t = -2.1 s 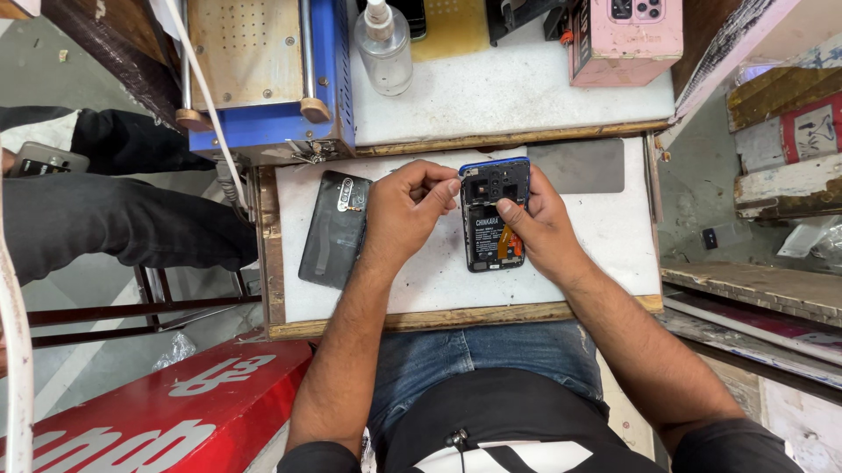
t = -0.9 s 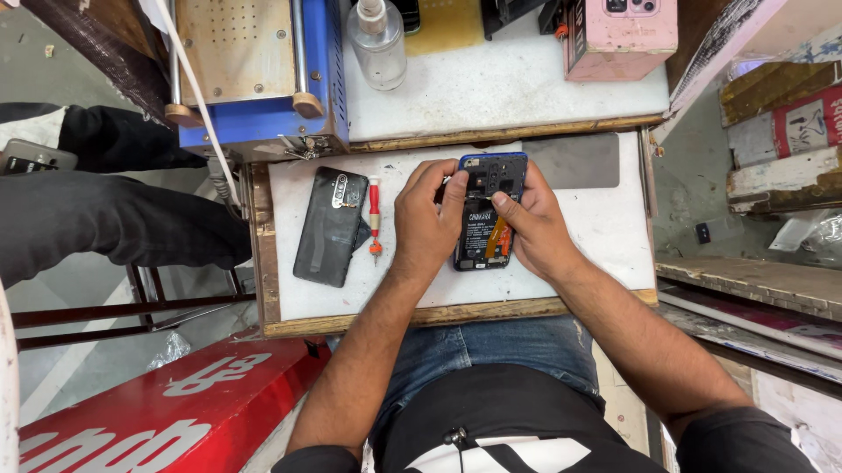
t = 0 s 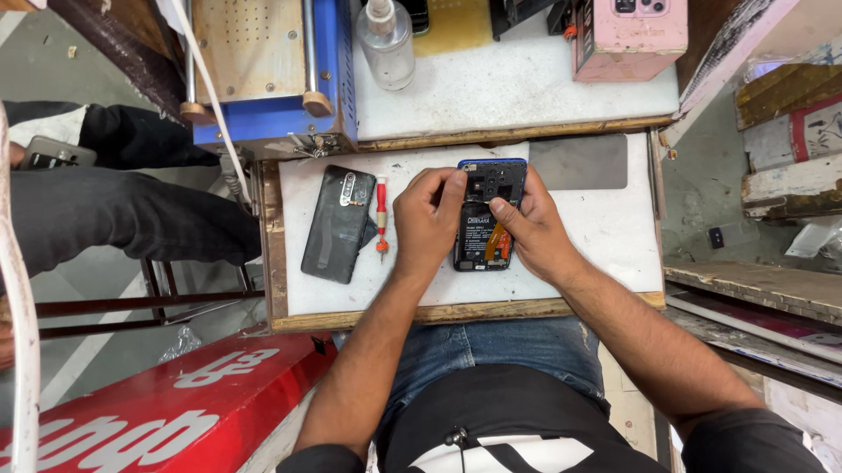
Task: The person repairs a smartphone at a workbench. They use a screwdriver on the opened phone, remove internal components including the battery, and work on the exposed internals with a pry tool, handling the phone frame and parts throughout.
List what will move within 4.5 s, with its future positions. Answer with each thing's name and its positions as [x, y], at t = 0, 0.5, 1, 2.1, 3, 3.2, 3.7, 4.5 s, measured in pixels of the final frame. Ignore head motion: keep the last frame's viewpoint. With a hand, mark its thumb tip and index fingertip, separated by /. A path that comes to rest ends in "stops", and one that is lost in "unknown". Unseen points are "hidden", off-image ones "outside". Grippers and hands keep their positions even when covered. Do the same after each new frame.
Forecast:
left hand: [461, 173]/[462, 175] [459, 179]/[463, 180] [457, 188]/[463, 183] [452, 214]/[452, 201] [457, 209]/[450, 198] [458, 208]/[453, 199] [450, 208]/[451, 199] [452, 212]/[452, 202]

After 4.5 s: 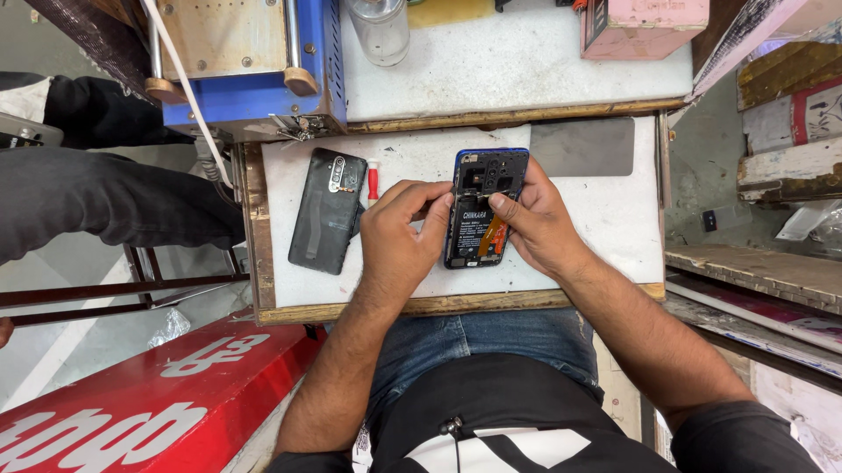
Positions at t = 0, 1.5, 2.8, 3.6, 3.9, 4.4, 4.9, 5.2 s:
opened blue smartphone: [484, 209] [483, 216] [462, 224] [467, 221] [473, 215] stops
black motherboard cover plate: [491, 175] [485, 181] [448, 148] [341, 193] [410, 187] stops
left hand: [448, 197]/[448, 186] [392, 202]/[393, 192] [419, 146]/[440, 158] [330, 188]/[325, 175] [391, 184]/[377, 173] [472, 221]/[465, 193] [472, 216]/[461, 185] [472, 216]/[459, 185]
right hand: [494, 196]/[489, 164] [481, 206]/[483, 161] [472, 218]/[460, 172] [484, 208]/[471, 166] [504, 184]/[478, 160] [506, 171]/[501, 139] [504, 158]/[494, 144] [496, 160]/[497, 151]

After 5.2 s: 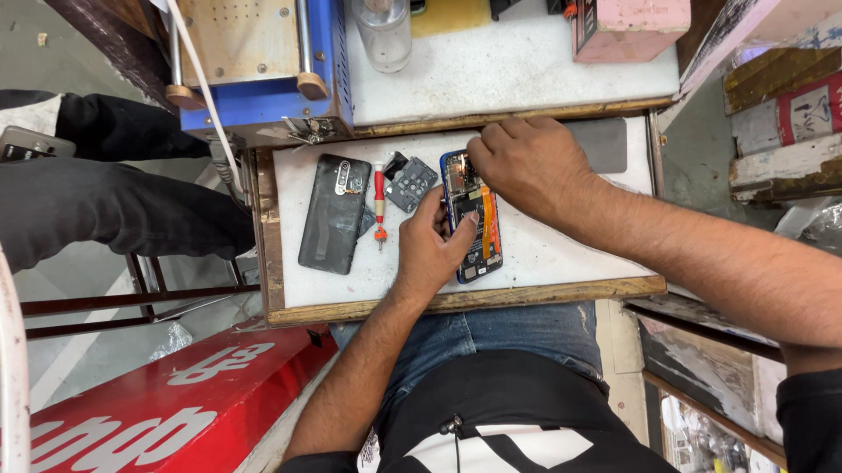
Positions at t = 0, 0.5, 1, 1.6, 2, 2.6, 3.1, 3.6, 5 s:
right hand: [494, 162]/[495, 153] [479, 157]/[488, 148] [522, 171]/[536, 166] [511, 197]/[493, 155] [510, 191]/[493, 156] [503, 192]/[497, 152] [506, 194]/[497, 156] [509, 193]/[498, 158] [512, 190]/[500, 159]

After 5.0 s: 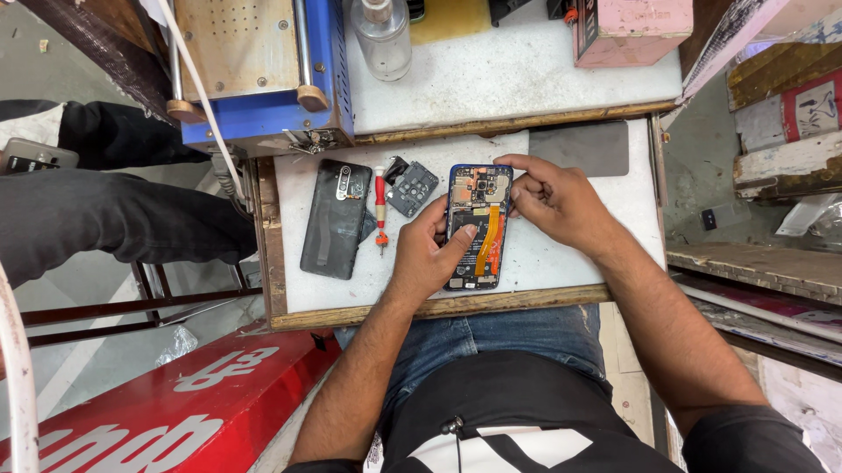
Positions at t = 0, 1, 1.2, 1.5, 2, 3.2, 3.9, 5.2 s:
right hand: [514, 193]/[502, 163] [517, 179]/[501, 164] [516, 190]/[502, 164] [515, 182]/[500, 163] [516, 180]/[501, 163] [518, 178]/[502, 164] [536, 167]/[515, 158] [516, 200]/[499, 181]

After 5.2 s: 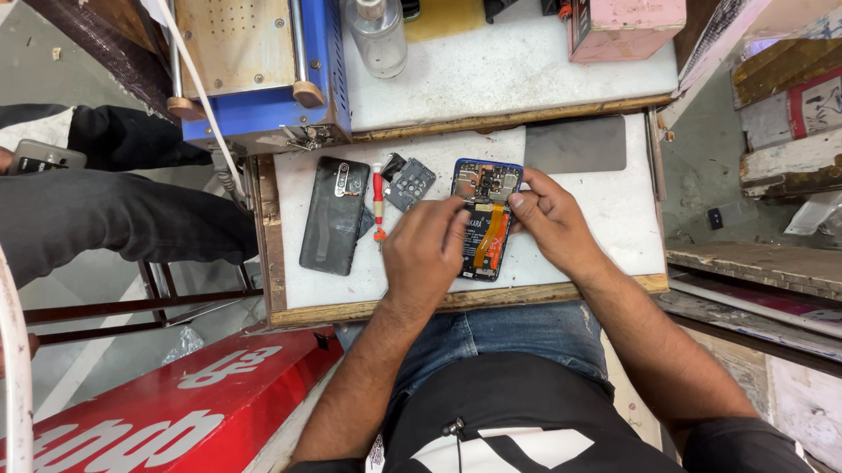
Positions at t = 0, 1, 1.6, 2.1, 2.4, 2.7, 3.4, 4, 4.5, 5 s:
opened blue smartphone: [483, 219] [482, 220] [480, 222] [479, 222] [478, 224] [479, 222] [481, 225] [517, 198] [538, 213] [528, 213]
black phone back cover: [334, 215] [334, 215] [334, 215] [334, 215] [334, 215] [334, 215] [334, 215] [336, 207] [337, 216] [299, 224]
left hand: [467, 214]/[457, 197] [485, 209]/[481, 199] [488, 219]/[491, 201] [495, 226]/[491, 217] [496, 281]/[496, 265] [449, 235]/[457, 228] [455, 220]/[454, 211] [375, 220]/[359, 211] [361, 230]/[333, 208] [325, 231]/[287, 208]
right hand: [514, 197]/[498, 179] [516, 199]/[499, 174] [516, 200]/[499, 175] [515, 204]/[498, 175] [500, 225]/[498, 178] [485, 257]/[502, 174] [490, 248]/[497, 180] [539, 186]/[529, 152] [540, 188]/[524, 168] [530, 189]/[516, 168]

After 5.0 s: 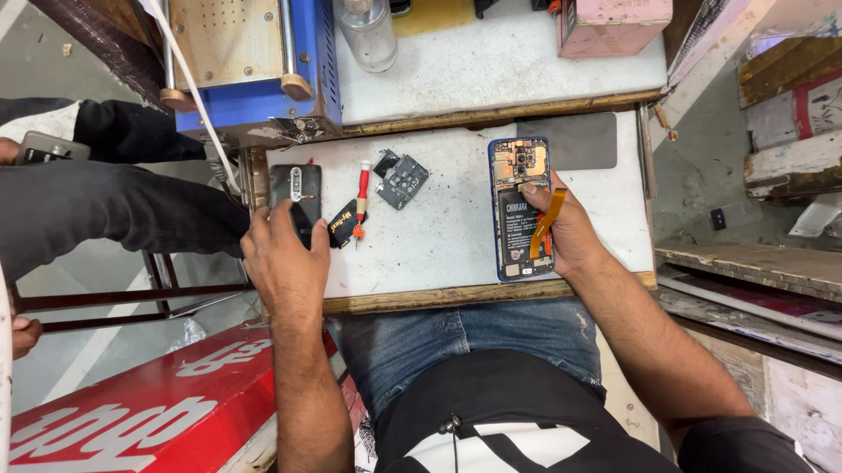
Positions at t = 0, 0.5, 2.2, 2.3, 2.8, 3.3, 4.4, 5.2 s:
opened blue smartphone: [522, 209] [497, 211] [490, 224] [491, 224] [475, 217] [484, 184] [485, 194] [509, 197]
thin metal pry tool: hidden hidden hidden hidden hidden hidden [437, 252] [455, 221]
left hand: [322, 226]/[284, 202] [478, 170]/[466, 124] [473, 231]/[465, 190] [473, 230]/[466, 191] [455, 223]/[466, 199] [425, 190]/[431, 162] [450, 226]/[450, 212] [476, 216]/[493, 211]
right hand: [524, 185]/[511, 164] [507, 197]/[497, 166] outside outside [498, 220]/[481, 194] [514, 132]/[480, 136] [513, 160]/[482, 150] [524, 145]/[500, 134]

